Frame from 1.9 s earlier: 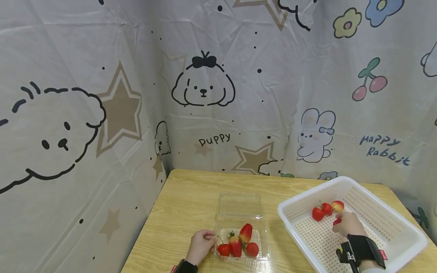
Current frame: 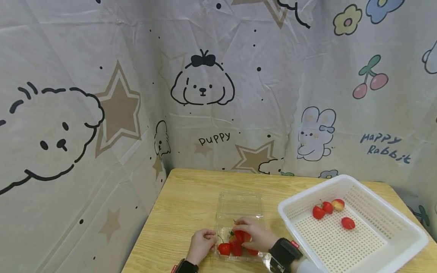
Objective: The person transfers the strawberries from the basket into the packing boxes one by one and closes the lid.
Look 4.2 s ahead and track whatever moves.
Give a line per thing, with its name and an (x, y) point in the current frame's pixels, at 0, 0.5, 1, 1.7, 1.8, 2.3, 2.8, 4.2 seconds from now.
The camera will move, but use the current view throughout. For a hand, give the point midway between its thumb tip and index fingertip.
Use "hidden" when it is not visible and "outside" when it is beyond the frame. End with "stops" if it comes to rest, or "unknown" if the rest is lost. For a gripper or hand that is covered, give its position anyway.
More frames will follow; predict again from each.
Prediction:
right hand: (232, 233) (233, 235) (235, 237) (238, 215) (242, 203) (285, 172) (307, 188) (310, 208)

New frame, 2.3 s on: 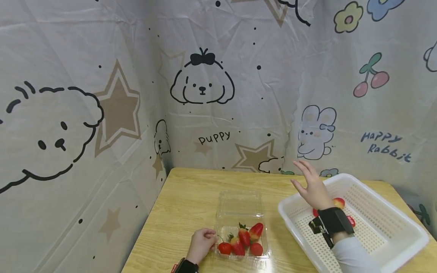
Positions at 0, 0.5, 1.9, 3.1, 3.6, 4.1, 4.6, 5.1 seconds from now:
small red strawberry: (315, 212) (315, 212) (321, 209) (258, 192) (235, 223) (233, 232) stops
right hand: (285, 172) (307, 188) (310, 207) (246, 189) (224, 221) (224, 230) stops

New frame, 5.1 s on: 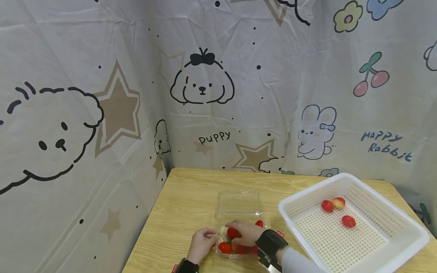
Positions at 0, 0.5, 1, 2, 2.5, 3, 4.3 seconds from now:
small red strawberry: (348, 221) (348, 221) (348, 221) (348, 221) (345, 213) (341, 205) (255, 187)
right hand: (224, 229) (249, 195) (300, 173) (334, 218) unknown

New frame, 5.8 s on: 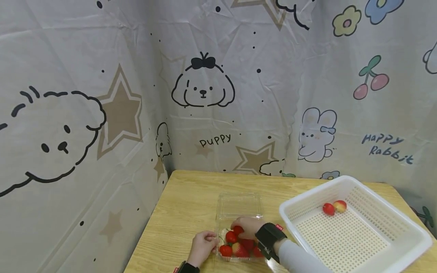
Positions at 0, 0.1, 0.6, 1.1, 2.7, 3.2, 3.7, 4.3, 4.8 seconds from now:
small red strawberry: (328, 209) (328, 209) (328, 209) (328, 209) (328, 209) (329, 209) (329, 209) (318, 176) (277, 173)
right hand: (230, 230) (230, 230) (229, 229) (238, 201) (316, 198) unknown

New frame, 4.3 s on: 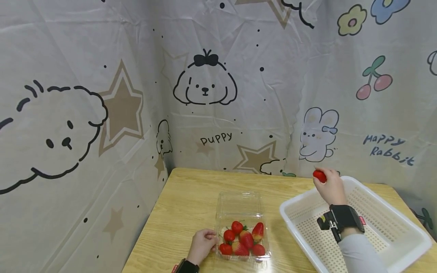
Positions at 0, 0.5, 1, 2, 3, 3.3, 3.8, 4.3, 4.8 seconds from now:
small red strawberry: (320, 176) (279, 172) (243, 196) (230, 228) (227, 225) stops
right hand: (308, 172) (268, 170) (233, 195) (222, 226) (222, 223) (229, 207) (272, 161) (313, 174) (321, 197)

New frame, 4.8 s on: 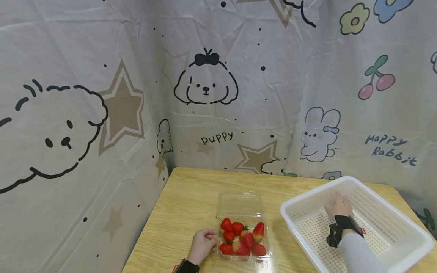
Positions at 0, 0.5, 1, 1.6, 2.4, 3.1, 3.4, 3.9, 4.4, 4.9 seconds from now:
red and yellow strawberry: (338, 207) (337, 207) (336, 211) (339, 203) (296, 171) (254, 212) (254, 224) (253, 233) (250, 229) (250, 229)
right hand: (323, 197) (326, 207) (326, 210) (328, 200) (285, 171) (245, 211) (243, 222) (245, 231) (244, 218) (246, 178)

